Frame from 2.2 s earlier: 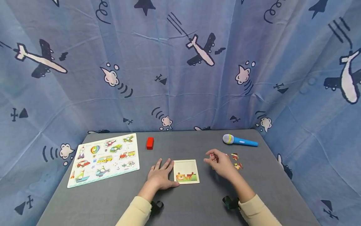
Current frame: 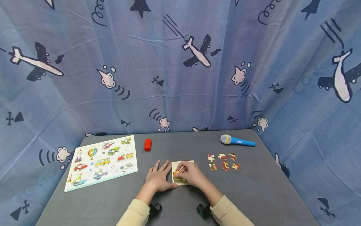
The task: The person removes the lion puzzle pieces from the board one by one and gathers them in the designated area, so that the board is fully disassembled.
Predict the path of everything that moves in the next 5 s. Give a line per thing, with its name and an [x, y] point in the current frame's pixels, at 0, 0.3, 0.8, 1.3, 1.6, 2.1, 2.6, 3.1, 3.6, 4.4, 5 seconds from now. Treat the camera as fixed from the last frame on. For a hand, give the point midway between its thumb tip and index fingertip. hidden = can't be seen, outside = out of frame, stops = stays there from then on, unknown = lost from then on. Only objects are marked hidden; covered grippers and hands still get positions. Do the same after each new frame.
orange lion-face puzzle piece: [177, 175] [185, 171] [210, 172] [216, 176] stops
orange and green lion-body puzzle piece: [185, 179] [185, 179] [185, 179] [185, 179] [185, 179] [185, 179] [185, 179] [185, 179] [184, 179] [186, 175] [215, 171]
right hand: [182, 173] [188, 169] [215, 171] [222, 174] [222, 173] [213, 167] [199, 168] [191, 177] [192, 178] [195, 173] [223, 169]

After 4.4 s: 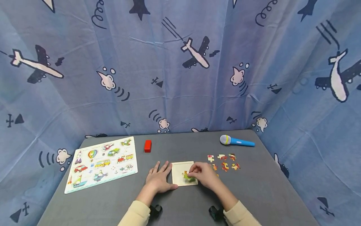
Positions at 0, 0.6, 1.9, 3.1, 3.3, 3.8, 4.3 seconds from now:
orange and green lion-body puzzle piece: [186, 175] [215, 171] [228, 177] [228, 177] [228, 177] [228, 177] hidden
green corner puzzle piece with lion tail: [192, 180] [192, 180] [192, 180] [192, 180] [192, 180] [191, 176] [202, 171]
right hand: [195, 173] [223, 169] [229, 166] [197, 174] [196, 176] [197, 176] [208, 170]

